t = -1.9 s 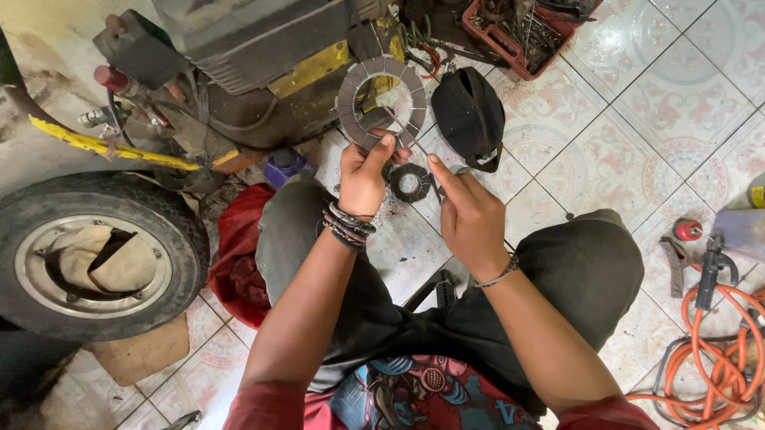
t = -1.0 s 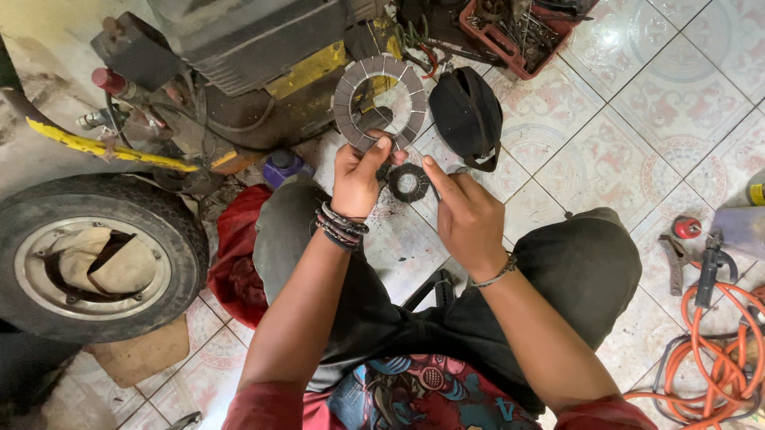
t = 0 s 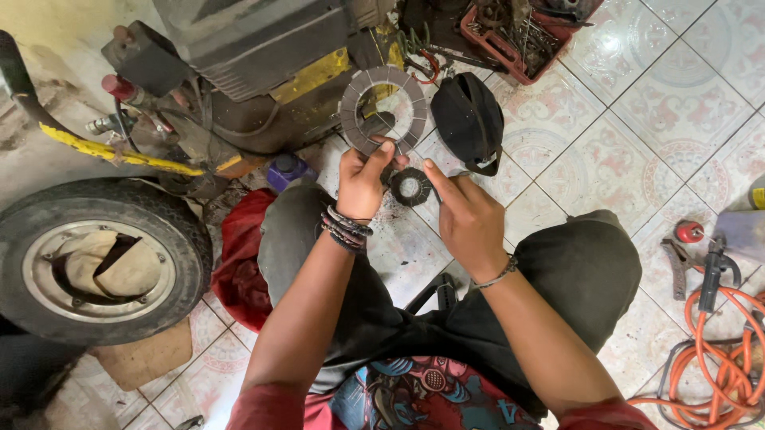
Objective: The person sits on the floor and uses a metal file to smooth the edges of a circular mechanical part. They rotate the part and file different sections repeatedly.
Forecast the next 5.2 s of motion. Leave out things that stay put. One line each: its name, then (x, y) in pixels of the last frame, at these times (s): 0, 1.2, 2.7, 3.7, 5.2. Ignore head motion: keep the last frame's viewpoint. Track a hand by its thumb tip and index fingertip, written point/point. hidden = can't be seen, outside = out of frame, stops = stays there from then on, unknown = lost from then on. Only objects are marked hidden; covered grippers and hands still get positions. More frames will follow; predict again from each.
grey grooved clutch plate ring: (384, 112) (394, 117) (385, 112) (386, 114) (329, 85)
thin flat metal file: (414, 150) (417, 154) (414, 150) (414, 152) (435, 166)
left hand: (388, 144)/(398, 148) (400, 150)/(408, 157) (393, 146)/(401, 150) (391, 144)/(400, 150) (339, 121)/(350, 129)
right hand: (455, 192)/(426, 163) (455, 191)/(427, 163) (455, 193)/(428, 165) (453, 195)/(426, 165) (471, 202)/(441, 176)

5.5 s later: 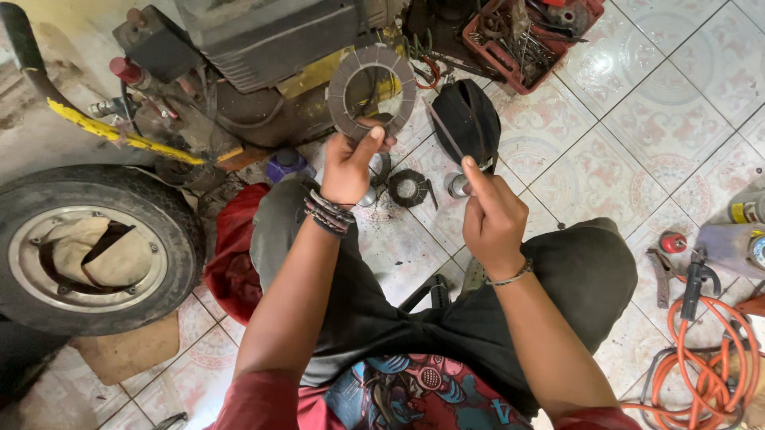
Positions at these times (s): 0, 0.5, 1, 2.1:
grey grooved clutch plate ring: (372, 93) (396, 108) (379, 101) (385, 107)
thin flat metal file: (452, 142) (443, 146) (427, 154) (425, 150)
left hand: (379, 129)/(387, 132) (395, 135)/(406, 139) (388, 133)/(396, 136) (393, 139)/(402, 144)
right hand: (486, 189)/(467, 160) (474, 184)/(451, 156) (465, 192)/(439, 167) (466, 193)/(437, 165)

